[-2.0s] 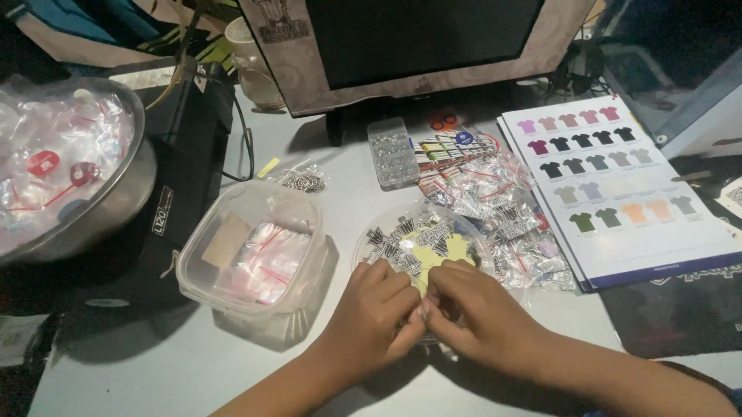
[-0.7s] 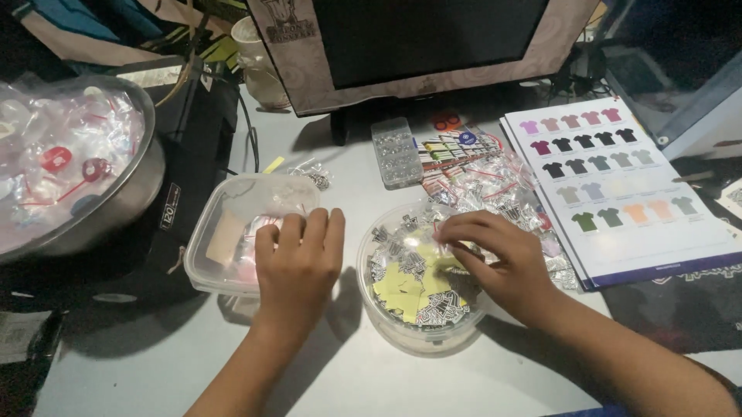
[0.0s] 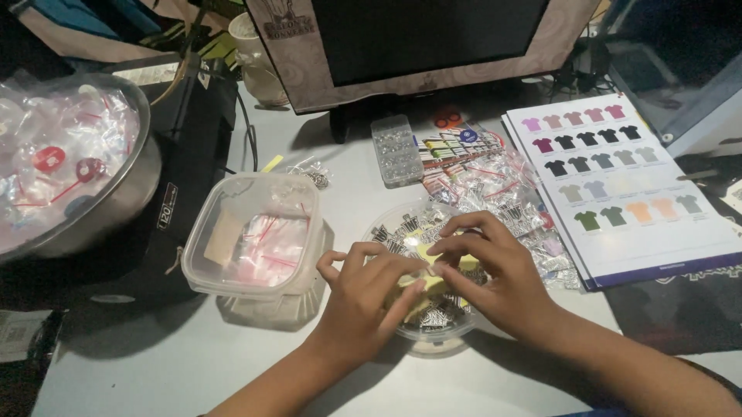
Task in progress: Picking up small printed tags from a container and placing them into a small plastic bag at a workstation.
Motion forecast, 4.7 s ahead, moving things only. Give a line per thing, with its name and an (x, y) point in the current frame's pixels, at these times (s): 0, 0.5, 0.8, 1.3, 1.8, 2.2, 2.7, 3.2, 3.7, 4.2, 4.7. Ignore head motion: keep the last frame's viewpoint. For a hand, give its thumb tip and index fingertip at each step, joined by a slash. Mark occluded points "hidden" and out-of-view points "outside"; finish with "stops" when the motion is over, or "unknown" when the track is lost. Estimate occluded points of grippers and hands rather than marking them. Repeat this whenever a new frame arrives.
small clear zip bag with red seal: (417, 271) (418, 267) (414, 274) (410, 272) (409, 268) (403, 265) (403, 266) (401, 263) (403, 267) (413, 275) (432, 288)
small black-and-white printed tag: hidden hidden hidden hidden hidden hidden (457, 239) (430, 245) (429, 254) (427, 273) hidden
left hand: (420, 284)/(423, 271) (410, 276)/(409, 270) (438, 290)/(413, 254) (427, 288)/(410, 252) (429, 285)/(411, 253) (423, 291)/(402, 250) (429, 292)/(410, 249) (425, 288)/(408, 246) (427, 286)/(408, 248) (433, 288)/(416, 253) (432, 286)/(429, 267)
right hand: (438, 266)/(433, 254) (439, 273)/(441, 259) (434, 281)/(430, 263) (427, 297)/(423, 272) (437, 270)/(430, 264) (446, 260)/(462, 238) (456, 248)/(467, 237) (442, 256)/(449, 249) (438, 264)/(437, 253) (434, 278)/(434, 238) (436, 277)/(431, 237)

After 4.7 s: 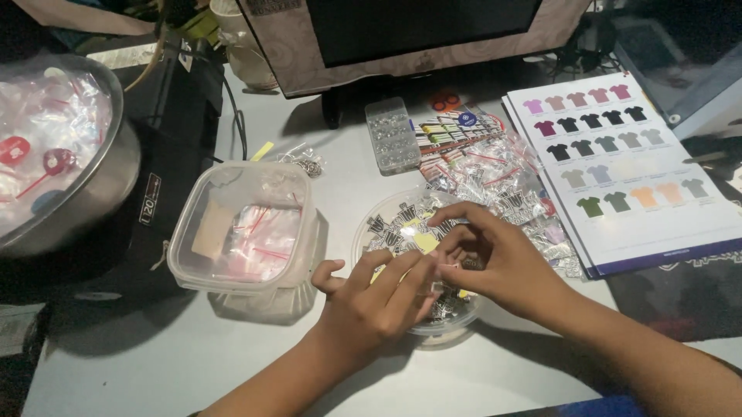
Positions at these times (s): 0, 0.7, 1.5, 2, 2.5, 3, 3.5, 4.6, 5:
small clear zip bag with red seal: (431, 281) (441, 282) (433, 282) (408, 258) (404, 258) (402, 257) (415, 268) (427, 281) (420, 275)
small black-and-white printed tag: hidden hidden hidden hidden (443, 235) (445, 214) (443, 262) hidden hidden
left hand: (431, 280)/(428, 261) (445, 292)/(437, 264) (442, 296)/(434, 256) (427, 282)/(414, 239) (422, 280)/(411, 236) (422, 277)/(407, 235) (434, 285)/(420, 244) (449, 292)/(435, 252) (450, 301)/(422, 243)
right hand: (435, 270)/(430, 228) (432, 279)/(441, 274) (426, 281)/(418, 280) (445, 240)/(439, 223) (438, 244)/(447, 244) (460, 218)/(443, 212) (436, 264)/(439, 260) (431, 281)/(443, 278) (428, 273)/(422, 260)

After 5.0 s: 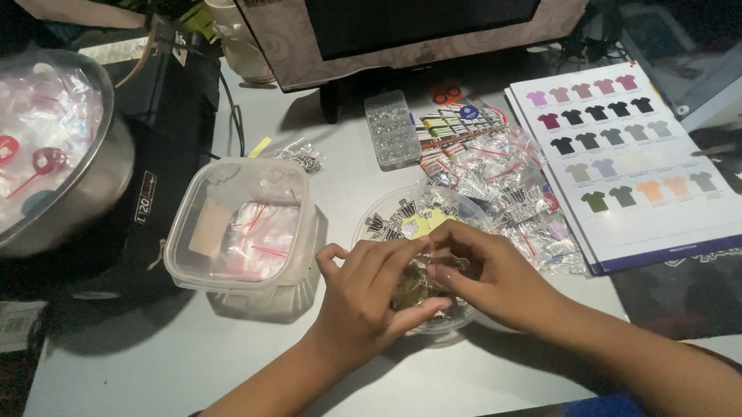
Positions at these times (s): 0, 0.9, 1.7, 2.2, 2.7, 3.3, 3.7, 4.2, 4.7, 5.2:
small clear zip bag with red seal: (420, 273) (421, 273) (423, 275) (427, 276) (430, 280) (401, 251) (399, 251) (403, 257) (419, 271) (437, 280)
small black-and-white printed tag: hidden hidden hidden hidden hidden hidden (443, 222) (423, 244) (433, 255) hidden
left hand: (451, 300)/(422, 242) (441, 293)/(424, 248) (442, 295)/(431, 244) (440, 297)/(433, 251) (446, 290)/(435, 255) (424, 276)/(408, 231) (422, 278)/(408, 223) (427, 277)/(412, 236) (435, 287)/(421, 246) (444, 295)/(432, 256)
right hand: (428, 271)/(422, 258) (426, 269)/(416, 262) (426, 275)/(438, 281) (431, 281)/(441, 281) (431, 284)/(451, 278) (440, 243)/(442, 207) (445, 231)/(447, 226) (439, 251)/(437, 239) (434, 273)/(421, 230) (429, 287)/(457, 281)

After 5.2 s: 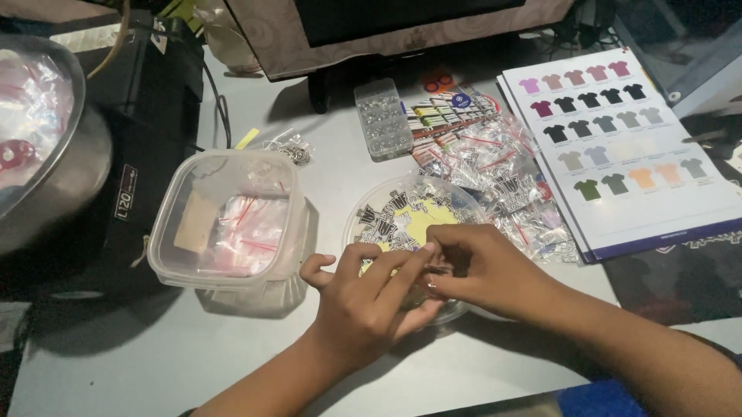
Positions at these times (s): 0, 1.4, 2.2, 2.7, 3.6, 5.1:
small clear zip bag with red seal: (430, 272) (415, 240) (416, 245) (416, 249) (456, 216) (492, 177)
left hand: (437, 288)/(425, 248) (395, 252)/(396, 214) (405, 259)/(399, 238) (408, 261)/(400, 235) (384, 245)/(374, 242) (385, 264)/(376, 240)
right hand: (422, 280)/(450, 273) (434, 247)/(427, 232) (436, 246)/(430, 236) (431, 255)/(432, 241) (450, 196)/(436, 195) (501, 148)/(500, 151)

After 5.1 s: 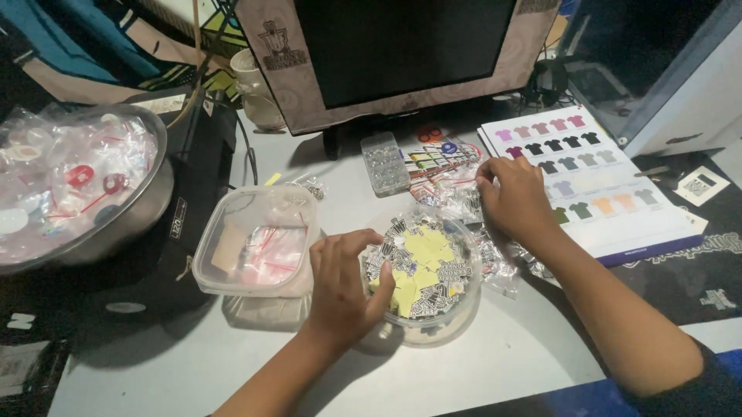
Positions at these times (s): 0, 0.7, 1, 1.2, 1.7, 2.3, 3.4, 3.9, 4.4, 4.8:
small clear zip bag with red seal: hidden hidden (276, 252) (272, 250) (277, 218) (416, 247) (414, 269) (413, 264) (411, 256) (415, 257)
left hand: (385, 265)/(377, 243) (276, 249)/(267, 233) (262, 254)/(273, 255) (263, 252)/(266, 247) (299, 208)/(284, 209) (418, 241)/(392, 225) (425, 274)/(419, 267) (415, 267)/(419, 262) stops
right hand: (478, 179)/(478, 182) (458, 190)/(470, 169) (466, 185)/(480, 166) (464, 188)/(476, 170) (468, 190)/(474, 173) (427, 240)/(426, 244) (414, 266)/(429, 266) (413, 268)/(416, 270) (416, 268)/(418, 266) (418, 264)/(427, 263)

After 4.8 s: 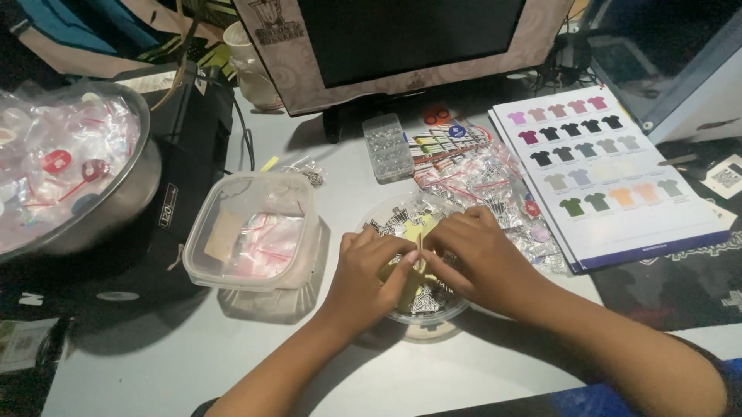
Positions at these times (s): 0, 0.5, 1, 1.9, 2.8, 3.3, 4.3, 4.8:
small clear zip bag with red seal: (417, 251) (416, 249) (420, 263) (423, 276) (423, 274) (422, 274) (412, 274) (411, 266)
left hand: (416, 257)/(421, 254) (411, 257)/(422, 250) (419, 264)/(420, 255) (419, 280)/(407, 286) (419, 270)/(406, 279) (414, 268)/(405, 274) (412, 276)/(406, 274) (402, 279)/(394, 274)
right hand: (420, 259)/(431, 258) (420, 263)/(427, 257) (423, 263)/(430, 260) (430, 272)/(445, 281) (425, 265)/(442, 277) (431, 266)/(442, 275) (410, 279)/(436, 279) (423, 258)/(429, 260)

